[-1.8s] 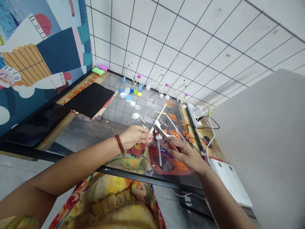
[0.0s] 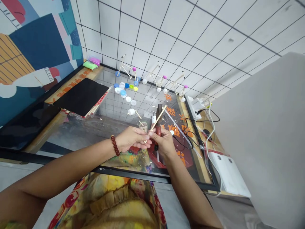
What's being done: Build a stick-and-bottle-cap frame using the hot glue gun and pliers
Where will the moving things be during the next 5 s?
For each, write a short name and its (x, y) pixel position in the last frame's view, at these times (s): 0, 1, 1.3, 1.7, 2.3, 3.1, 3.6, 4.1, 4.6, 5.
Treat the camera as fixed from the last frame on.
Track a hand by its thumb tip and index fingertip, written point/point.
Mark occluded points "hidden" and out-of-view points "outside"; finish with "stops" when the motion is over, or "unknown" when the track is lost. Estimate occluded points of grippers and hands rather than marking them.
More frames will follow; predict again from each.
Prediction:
red-handled pliers: (159, 125) (159, 126) (158, 124) (157, 120) (157, 110) (168, 118) (168, 122) (165, 120) (163, 119) (161, 115)
medium-length wooden stick: (158, 120) (159, 122) (159, 120) (153, 115) (157, 107) (154, 97) (153, 97) (153, 99) (157, 96) (158, 93)
left hand: (155, 138)/(151, 139) (156, 140)/(150, 145) (156, 136)/(153, 141) (153, 127)/(149, 136) (155, 119)/(153, 123) (155, 106)/(153, 110) (155, 106)/(152, 111) (154, 109)/(151, 112) (153, 110)/(152, 112) (150, 105)/(146, 112)
right hand: (148, 133)/(150, 134) (150, 131)/(151, 132) (148, 132)/(150, 133) (149, 127)/(147, 126) (149, 115)/(149, 120) (164, 122)/(161, 122) (162, 124)/(159, 125) (162, 125)/(162, 128) (164, 125)/(164, 122) (165, 123)/(166, 121)

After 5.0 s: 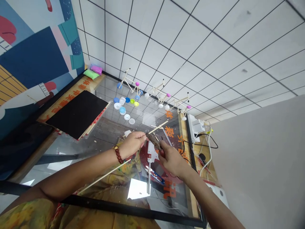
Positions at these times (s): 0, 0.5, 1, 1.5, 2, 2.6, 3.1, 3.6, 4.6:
red-handled pliers: (158, 144) (155, 139) (173, 132) (163, 157) (154, 165) (175, 167) (184, 168) (184, 197) hidden
medium-length wooden stick: (157, 128) (154, 121) (141, 160) stops
short wooden stick: hidden hidden (136, 148) (133, 139) (132, 131) (138, 131) hidden hidden (128, 115)
short wooden stick: hidden hidden hidden (138, 125) (137, 126) (141, 133) hidden hidden (130, 116)
left hand: (148, 137)/(143, 145) (144, 130)/(143, 136) (148, 126)/(146, 131) (146, 127)/(142, 133) (141, 124)/(144, 123) (146, 132)/(145, 131) (143, 126)/(138, 134) (133, 117)/(130, 122) (129, 111)/(132, 109)
right hand: (161, 155)/(162, 153) (157, 145)/(156, 142) (174, 140)/(174, 139) (159, 166)/(159, 163) (163, 174)/(154, 162) (171, 174)/(170, 161) (177, 170)/(183, 164) (179, 199)/(181, 188) (164, 154)/(160, 148)

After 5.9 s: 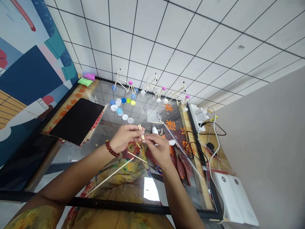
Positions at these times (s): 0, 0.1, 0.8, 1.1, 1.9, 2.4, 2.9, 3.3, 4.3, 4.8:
red-handled pliers: (181, 165) (181, 165) (181, 165) (181, 165) (181, 165) (181, 165) (181, 165) (181, 165) (183, 169) (194, 180)
short wooden stick: (141, 132) (141, 132) (141, 137) (143, 145) (145, 145) (143, 141) (144, 143) (145, 143) (149, 149) (147, 144)
short wooden stick: (142, 132) (143, 132) (143, 137) (145, 145) (146, 146) (145, 141) (146, 144) (147, 143) (151, 149) (149, 144)
left hand: (147, 132)/(145, 130) (148, 133)/(146, 131) (149, 140)/(146, 141) (151, 147)/(147, 150) (153, 144)/(151, 145) (152, 140)/(149, 142) (153, 143)/(150, 144) (153, 143)/(150, 144) (156, 151)/(155, 150) (155, 145)/(152, 146)
right hand: (144, 140)/(142, 139) (145, 140)/(142, 140) (143, 147)/(143, 134) (149, 137)/(145, 135) (149, 137)/(148, 138) (149, 137)/(146, 133) (149, 136)/(147, 136) (149, 137)/(147, 135) (177, 168)/(180, 170) (194, 189)/(188, 185)

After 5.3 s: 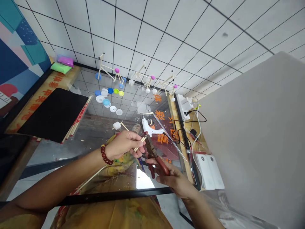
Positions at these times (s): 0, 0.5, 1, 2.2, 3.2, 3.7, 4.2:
red-handled pliers: (155, 157) (153, 156) (152, 153) (152, 154) (153, 155) (159, 154) (154, 150)
short wooden stick: (141, 144) (139, 146) (140, 146) (142, 145) (142, 145) (147, 145) (145, 140)
left hand: (150, 143)/(144, 147) (149, 147)/(142, 149) (149, 145)/(142, 149) (144, 147)/(142, 152) (145, 146)/(140, 155) (150, 145)/(148, 154) (141, 144)/(144, 146)
right hand: (157, 180)/(149, 162) (154, 176)/(149, 165) (150, 168)/(149, 168) (149, 164)/(149, 160) (149, 165)/(153, 165) (157, 161)/(157, 159) (152, 158)/(153, 158)

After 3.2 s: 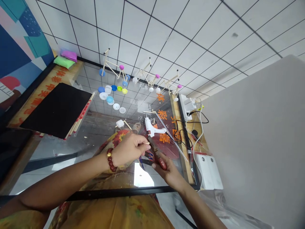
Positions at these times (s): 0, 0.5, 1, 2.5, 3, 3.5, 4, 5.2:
red-handled pliers: (157, 154) (162, 153) (157, 149) (159, 143) (156, 146) (155, 146) (154, 146) (153, 148)
short wooden stick: (146, 144) (151, 144) (149, 139) (145, 130) (147, 134) stops
left hand: (149, 145)/(144, 153) (155, 145)/(152, 153) (145, 143)/(147, 145) (148, 129)/(147, 135) (147, 134)/(146, 139) (147, 133)/(146, 138) stops
right hand: (152, 164)/(155, 164) (159, 160)/(160, 158) (155, 157)/(156, 157) (155, 156)/(154, 141) (155, 159)/(149, 149) (154, 160)/(149, 152) (153, 161)/(149, 153) (152, 161)/(151, 157)

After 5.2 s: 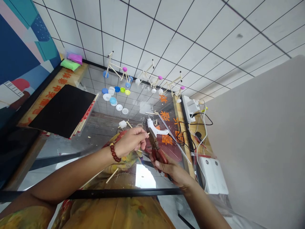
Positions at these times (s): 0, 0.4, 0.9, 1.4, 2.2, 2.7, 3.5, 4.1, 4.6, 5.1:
red-handled pliers: (156, 149) (157, 149) (158, 146) (163, 147) (158, 148) (157, 148) (166, 141) (181, 157) (161, 150) (159, 149)
left hand: (149, 135)/(146, 138) (149, 136)/(147, 141) (151, 141)/(151, 147) (151, 134)/(152, 138) (151, 136)/(150, 142) (148, 135)/(148, 143) (149, 131)/(152, 132) (151, 133)/(153, 127) (154, 139)/(155, 142) (150, 141)/(152, 144)
right hand: (154, 162)/(153, 158) (151, 160)/(152, 157) (160, 153)/(158, 148) (160, 160)/(158, 144) (157, 161)/(154, 145) (153, 160)/(151, 150) (160, 152)/(161, 148) (176, 165)/(180, 155) (160, 163)/(159, 146) (161, 163)/(156, 146)

